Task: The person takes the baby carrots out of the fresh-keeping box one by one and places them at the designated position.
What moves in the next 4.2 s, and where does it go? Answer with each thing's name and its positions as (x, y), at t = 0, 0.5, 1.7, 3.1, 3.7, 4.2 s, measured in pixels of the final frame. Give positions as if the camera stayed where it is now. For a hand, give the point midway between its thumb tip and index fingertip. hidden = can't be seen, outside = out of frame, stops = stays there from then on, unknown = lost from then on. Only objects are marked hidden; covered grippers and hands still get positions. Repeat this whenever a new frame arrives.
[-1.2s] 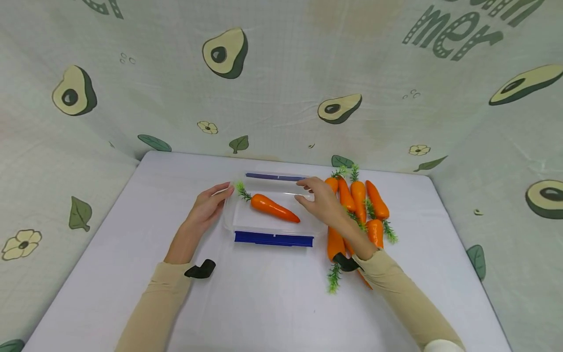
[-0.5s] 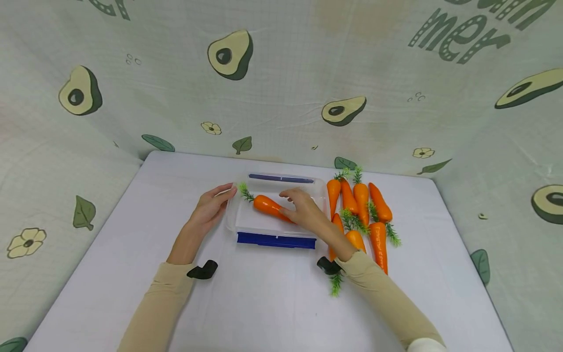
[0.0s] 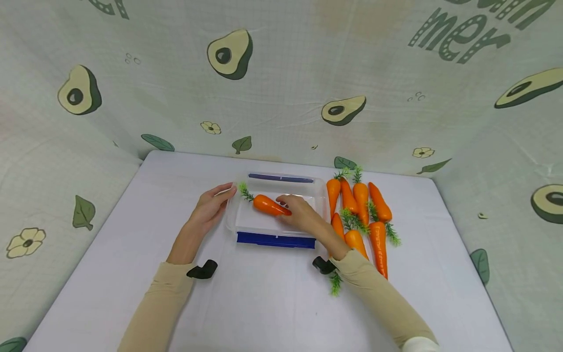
orange carrot with green top: (274, 208) (275, 209) (298, 190) (356, 201) (381, 210) (402, 224)
right hand: (277, 210) (279, 213) (304, 199) (364, 211) (387, 222) (409, 234)

